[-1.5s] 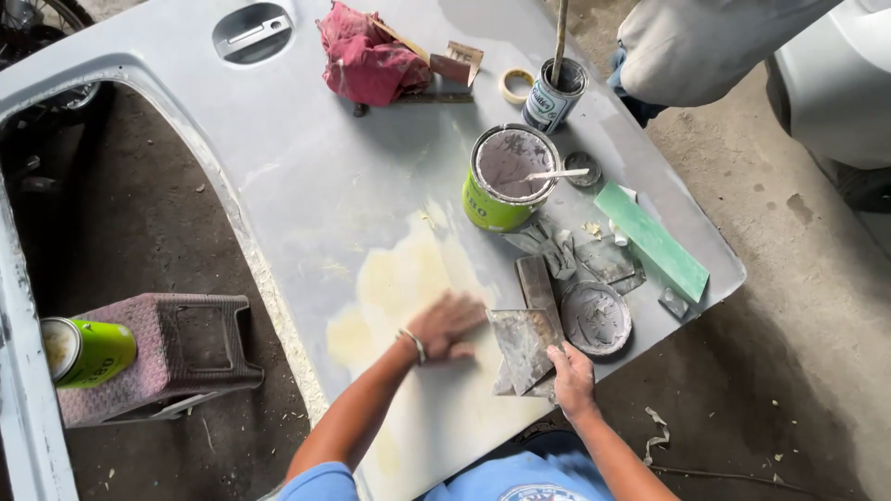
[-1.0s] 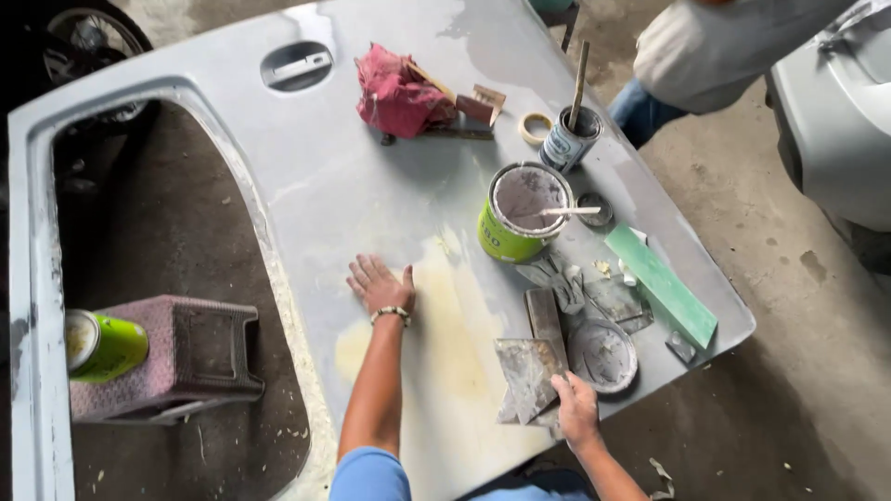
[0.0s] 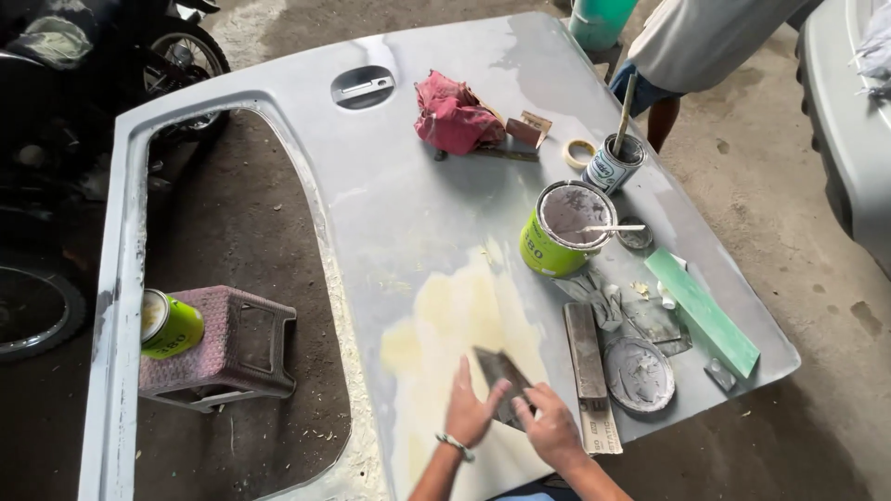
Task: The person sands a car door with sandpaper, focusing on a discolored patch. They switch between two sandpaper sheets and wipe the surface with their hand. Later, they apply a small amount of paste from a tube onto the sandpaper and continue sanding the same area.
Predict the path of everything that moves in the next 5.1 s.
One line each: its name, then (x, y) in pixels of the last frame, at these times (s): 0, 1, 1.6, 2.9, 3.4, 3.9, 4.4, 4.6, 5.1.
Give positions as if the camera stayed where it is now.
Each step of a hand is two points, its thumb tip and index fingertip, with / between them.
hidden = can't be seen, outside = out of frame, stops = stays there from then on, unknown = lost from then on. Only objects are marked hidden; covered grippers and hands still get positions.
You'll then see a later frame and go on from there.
metal putty spreader: (501, 379) (438, 370) (435, 371) (475, 440) outside outside outside outside outside
metal putty spreader: (512, 390) (456, 435) (442, 406) (494, 499) outside outside outside outside outside
left hand: (496, 376)/(462, 351) (446, 381)/(447, 359) (417, 389)/(439, 365) (465, 462)/(481, 438) outside/(548, 498) outside outside outside (528, 482)/(522, 469)
right hand: (517, 399)/(523, 397) (459, 433)/(450, 401) (452, 427)/(435, 394) outside/(487, 479) outside outside outside outside outside

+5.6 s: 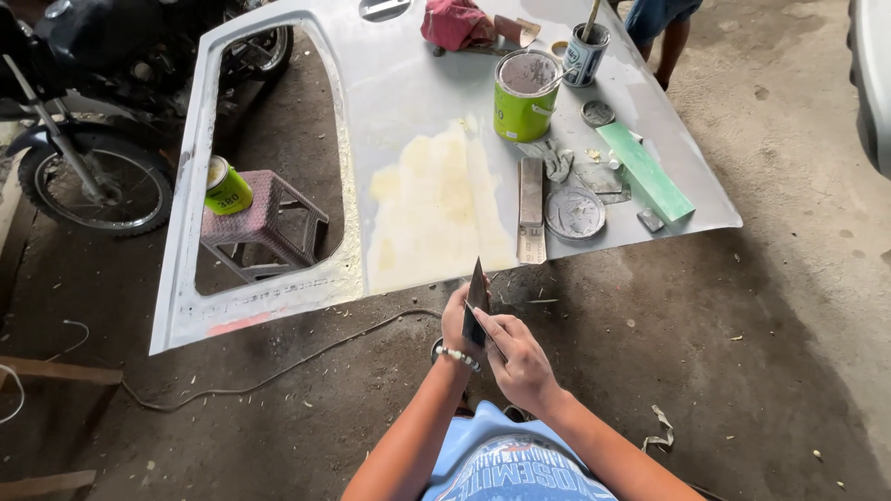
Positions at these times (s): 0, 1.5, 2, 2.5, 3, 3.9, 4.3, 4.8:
metal putty spreader: (476, 295) (477, 307) (484, 336) (502, 395) (466, 335) (474, 280) (436, 282) (472, 284)
metal putty spreader: (482, 328) (480, 346) (512, 302) (510, 335) (514, 349) (492, 342) (516, 315) (515, 321)
left hand: (474, 288)/(480, 280) (472, 306)/(490, 295) (480, 344)/(498, 325) (506, 327)/(513, 350) (466, 286)/(473, 305) (452, 273)/(454, 286) (412, 274)/(422, 277) (447, 267)/(448, 268)
right hand: (489, 345)/(477, 312) (490, 343)/(479, 315) (521, 307)/(515, 294) (509, 289)/(518, 289) (523, 318)/(529, 312) (482, 405)/(480, 327) (532, 332)/(530, 327) (514, 327)/(513, 309)

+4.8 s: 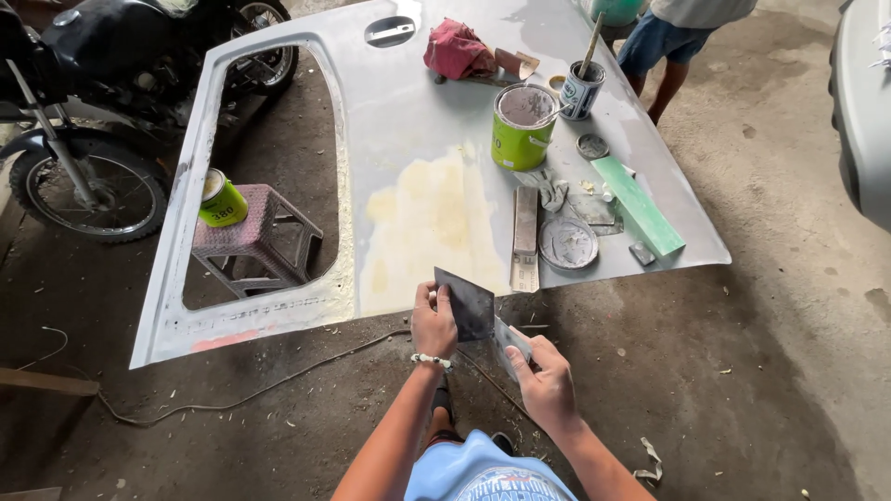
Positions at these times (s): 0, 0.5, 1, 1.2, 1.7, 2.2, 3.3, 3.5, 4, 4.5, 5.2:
metal putty spreader: (468, 305) (464, 325) (471, 308) (461, 306) (481, 306) (486, 322) (483, 316) (480, 323) (484, 331) (475, 364) (476, 365)
metal putty spreader: (510, 345) (531, 362) (494, 363) (484, 360) (487, 347) (498, 334) (524, 325) (483, 349) (465, 359) (513, 303) (522, 304)
left hand: (443, 286)/(444, 287) (443, 291)/(456, 317) (458, 301)/(478, 296) (456, 315)/(477, 302) (468, 309)/(490, 300) (469, 312)/(494, 308) (465, 305)/(466, 301) (478, 327)/(486, 326) (507, 367)/(507, 363) (488, 344)/(491, 363) (469, 330)/(460, 341)
right hand: (509, 351)/(508, 333) (546, 356)/(547, 337) (490, 361)/(487, 344) (491, 377)/(470, 344) (504, 362)/(488, 322) (505, 352)/(494, 316) (530, 336)/(523, 309) (491, 377)/(478, 356) (486, 370)/(472, 351) (522, 331)/(509, 306) (535, 341)/(513, 314)

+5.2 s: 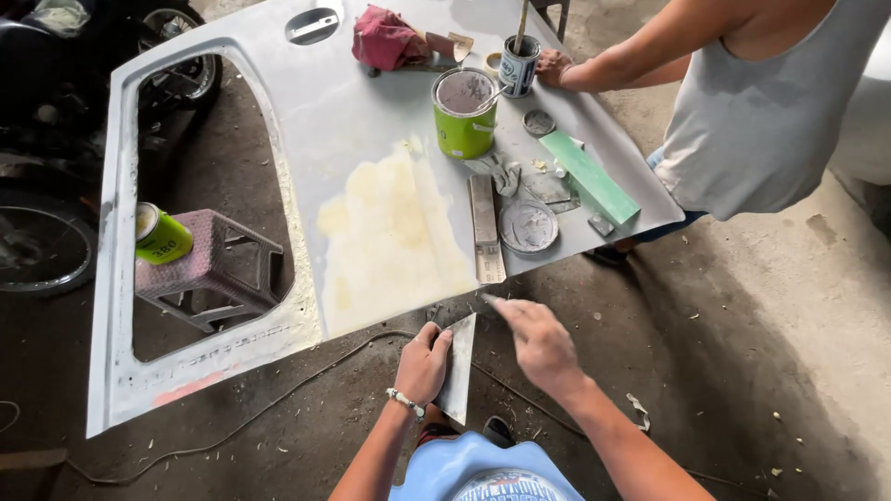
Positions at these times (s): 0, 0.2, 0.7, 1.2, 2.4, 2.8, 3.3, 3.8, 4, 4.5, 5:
metal putty spreader: (458, 367) (468, 388) (471, 373) (494, 384) (465, 342) (471, 321) (403, 294) (410, 258) (413, 244) (433, 212) (432, 208)
metal putty spreader: (491, 302) (496, 332) (524, 332) (528, 333) (544, 319) (517, 321) (483, 268) (523, 214) (522, 203) (517, 172) (525, 179)
left hand: (445, 334)/(438, 345) (456, 337)/(448, 347) (464, 335)/(451, 338) (486, 345)/(479, 359) (445, 322)/(442, 319) (454, 305)/(449, 313) (391, 287)/(392, 298) (393, 248)/(396, 260) (393, 232)/(399, 238) (419, 204)/(426, 208) (410, 196)/(422, 202)
right hand: (511, 337)/(484, 313) (505, 349)/(481, 326) (520, 352)/(497, 325) (535, 297)/(537, 298) (566, 301)/(564, 292) (529, 303)/(523, 300) (503, 240)/(499, 241) (514, 179)/(514, 182) (507, 141)/(512, 142) (493, 135)/(491, 136) (523, 132)/(517, 135)

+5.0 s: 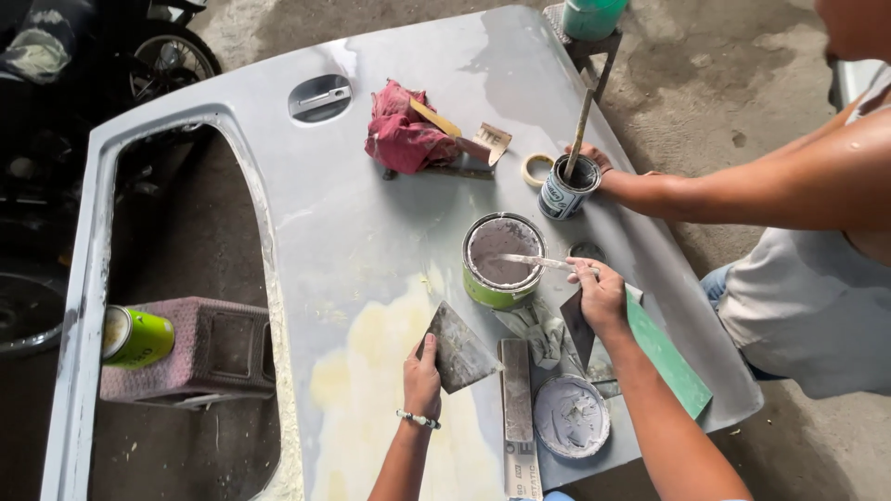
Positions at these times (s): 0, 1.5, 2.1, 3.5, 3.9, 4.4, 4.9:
metal putty spreader: (457, 349) (487, 281) (491, 275) (480, 283) (462, 313) (411, 445) (401, 453)
metal putty spreader: (578, 327) (606, 355) (610, 401) (627, 381) (565, 351) (595, 495) (522, 488)
white stirring stick: (540, 262) (561, 275) (542, 290) (546, 269) (528, 290) stops
left hand: (430, 337)/(443, 334) (456, 265)/(471, 268) (453, 255)/(473, 257) (442, 266)/(463, 270) (426, 299)/(444, 302) (397, 421)/(393, 426) (461, 476)/(459, 446)
right hand: (579, 263)/(569, 261) (621, 300)/(609, 289) (629, 325)/(609, 311) (634, 317)/(622, 300) (562, 283)/(578, 272) (586, 416)/(560, 436) (535, 430)/(522, 442)

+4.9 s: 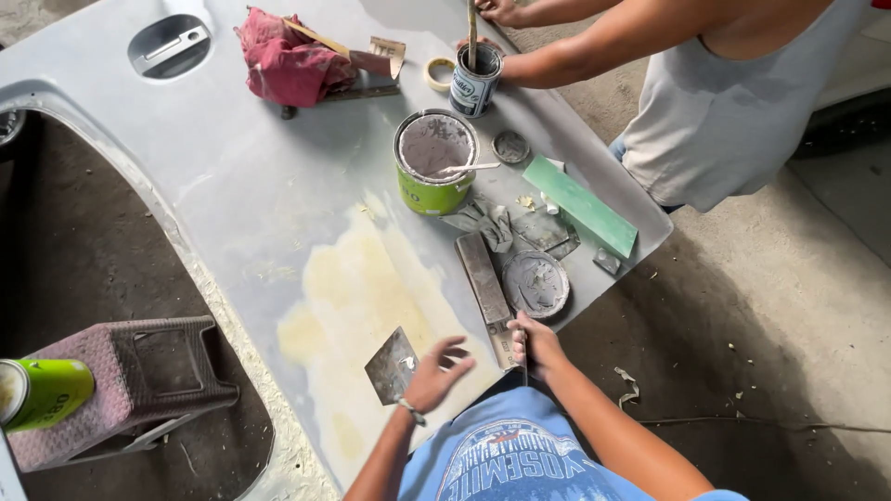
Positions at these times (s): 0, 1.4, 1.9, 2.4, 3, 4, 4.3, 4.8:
metal putty spreader: (521, 365) (530, 241) (480, 348) (482, 381) stops
white and blue paste tube: hidden (561, 222) (499, 286) (452, 326) (459, 331) (465, 328) (464, 328) (455, 327)
small white tube cap: hidden hidden hidden (462, 366) (426, 359) (416, 373) (420, 377) (424, 375)
left hand: (470, 359)/(459, 339) (517, 246)/(515, 236) (463, 354)/(451, 339) (466, 371)/(458, 356) (423, 360)/(431, 356) (410, 376)/(419, 377) (423, 387)/(418, 377) (430, 386)/(422, 379)
right hand: (520, 314)/(510, 328) (561, 230)/(558, 240) (518, 325)/(508, 326) (475, 375)/(465, 357) (443, 350)/(442, 342) (449, 345)/(448, 336) (446, 347)/(449, 340) (441, 349)/(446, 344)

